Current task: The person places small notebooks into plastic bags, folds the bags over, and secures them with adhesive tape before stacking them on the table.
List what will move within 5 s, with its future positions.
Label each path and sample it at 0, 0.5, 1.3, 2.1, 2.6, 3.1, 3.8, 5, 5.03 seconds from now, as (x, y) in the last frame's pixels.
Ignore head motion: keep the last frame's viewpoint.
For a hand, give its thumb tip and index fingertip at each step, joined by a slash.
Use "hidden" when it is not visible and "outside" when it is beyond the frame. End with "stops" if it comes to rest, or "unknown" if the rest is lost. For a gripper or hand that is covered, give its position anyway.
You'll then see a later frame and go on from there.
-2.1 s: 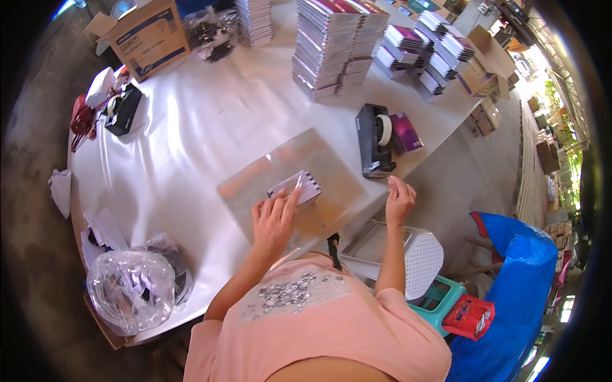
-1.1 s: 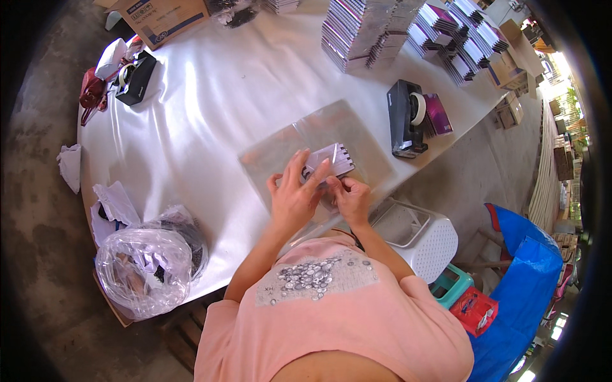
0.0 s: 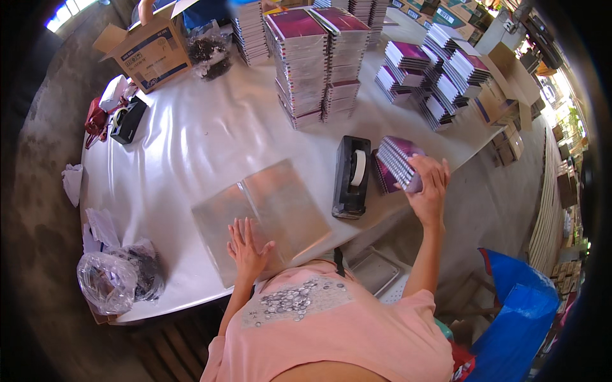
bundle of spiral notebooks with blue cover: (407, 55) (407, 55) (408, 58) (397, 73) (257, 237) (265, 240) (253, 218) stops
left hand: (274, 244)/(247, 221) (276, 247)/(251, 226) (279, 251)/(252, 229) (278, 250)/(254, 223) (274, 255)/(244, 222) (274, 247)/(251, 227) (244, 244)/(217, 234) (228, 242)/(213, 218) (228, 242)/(215, 219)
right hand: (405, 187)/(409, 161) (385, 197)/(391, 180) (395, 74)/(397, 49) (407, 89)/(418, 45) (273, 252)/(259, 211) (267, 256)/(264, 217) (250, 219)/(253, 208) stops

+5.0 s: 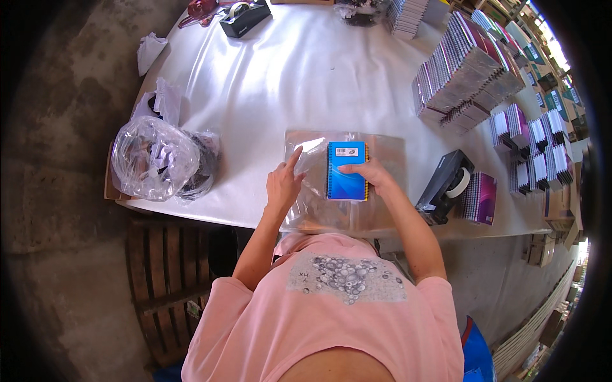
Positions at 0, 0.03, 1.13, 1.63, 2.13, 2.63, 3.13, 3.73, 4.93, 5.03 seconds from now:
clear plastic wrapping sheet: (342, 181) (343, 181) (349, 181) (350, 179) (351, 180) (364, 182) (365, 179) (364, 180) (350, 179) (351, 179)
left hand: (302, 179)/(302, 149) (302, 180)/(303, 151) (344, 188)/(328, 133) (351, 194)/(324, 132) (340, 192)/(347, 159) (342, 192)/(349, 160) (344, 193)/(350, 163) (344, 192)/(355, 160) (342, 191)/(359, 168) (343, 192)/(358, 168)
right hand: (341, 170)/(342, 157) (341, 170)/(342, 157) (339, 172)/(344, 164) (342, 166)/(373, 149) (364, 169)/(386, 161) (385, 195)/(403, 187) (399, 185)/(407, 186) (393, 193)/(402, 183) (369, 177)/(348, 152) (365, 178)/(349, 152)

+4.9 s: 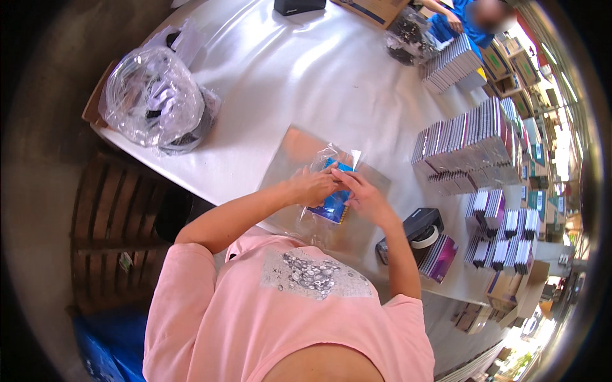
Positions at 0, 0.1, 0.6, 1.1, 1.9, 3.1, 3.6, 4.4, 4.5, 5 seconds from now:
left hand: (319, 203)/(343, 189) (319, 204)/(342, 189) (326, 216)/(349, 177) (329, 221)/(349, 180) (325, 202)/(342, 185) (324, 197)/(341, 175) (322, 200)/(340, 174) (313, 202)/(330, 195) (315, 205)/(319, 201) (328, 203)/(342, 181)
right hand: (349, 201)/(341, 171) (345, 200)/(342, 171) (342, 198)/(345, 192) (335, 197)/(336, 180) (398, 251)/(410, 257) (339, 194)/(365, 170) (338, 197)/(376, 181) (335, 216)/(354, 200) (336, 219)/(343, 210) (339, 226)/(360, 213)

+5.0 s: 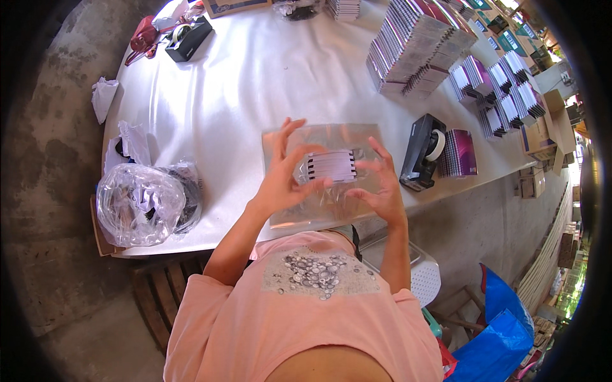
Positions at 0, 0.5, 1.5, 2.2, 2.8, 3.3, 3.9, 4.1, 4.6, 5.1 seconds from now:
left hand: (325, 181)/(321, 157) (307, 197)/(323, 172) (310, 197)/(336, 162) (295, 199)/(332, 167) (295, 201)/(334, 171) unknown
right hand: (350, 191)/(358, 169) (348, 198)/(353, 166) (352, 189)/(337, 165) (432, 173)/(428, 173) (403, 179)/(405, 167) (335, 160)/(333, 112) (341, 180)/(340, 170) (338, 169)/(340, 150) (334, 162)/(331, 141) (335, 162)/(331, 150)

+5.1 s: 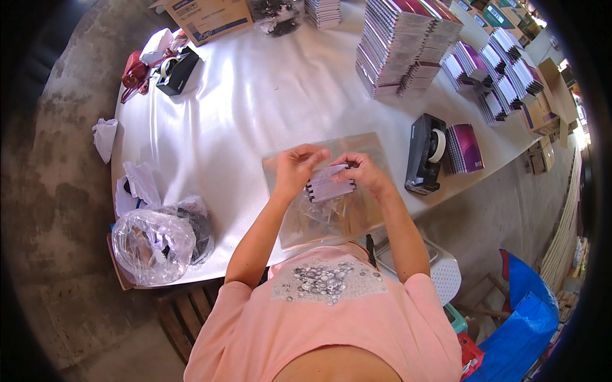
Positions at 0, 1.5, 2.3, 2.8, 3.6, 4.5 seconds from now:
left hand: (328, 162)/(323, 148) (324, 202)/(336, 186) (327, 204)/(336, 187) (329, 205)/(329, 188) (343, 204)/(348, 165) (327, 213)/(318, 175)
right hand: (336, 180)/(331, 168) (435, 176)/(440, 176) (431, 199)/(430, 200) (349, 194)/(341, 200) (328, 207)/(331, 201) (344, 209)/(344, 180)

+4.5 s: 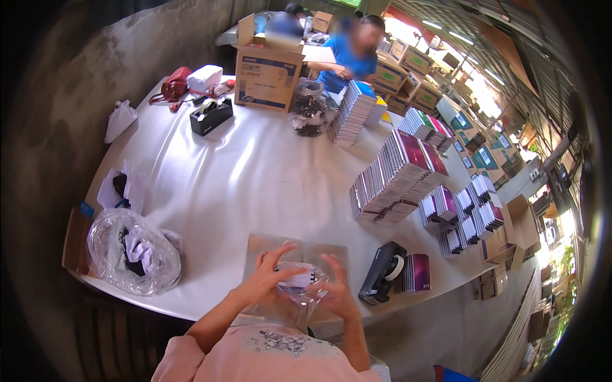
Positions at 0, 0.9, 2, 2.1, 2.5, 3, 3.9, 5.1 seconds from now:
bundle of spiral notebooks with blue cover: (298, 278) (293, 277) (281, 275) (280, 274) (273, 269) (287, 276) (296, 273) (290, 272)
clear plastic wrapping sheet: (300, 284) (292, 279) (279, 278) (278, 277) (273, 274) (286, 282) (294, 278) (288, 278)
left hand: (293, 296)/(298, 264) (275, 296)/(275, 268) (257, 279)/(263, 253) (259, 280)/(266, 252) (249, 290)/(260, 267) (266, 296)/(290, 274) (271, 294)/(296, 274) (261, 294)/(286, 278)
right hand: (308, 297)/(316, 275) (301, 299)/(309, 279) (278, 288)/(285, 271) (277, 287)/(283, 271) (275, 290)/(269, 272) (297, 302)/(284, 285) (374, 269)/(382, 266) (365, 309)/(369, 313)

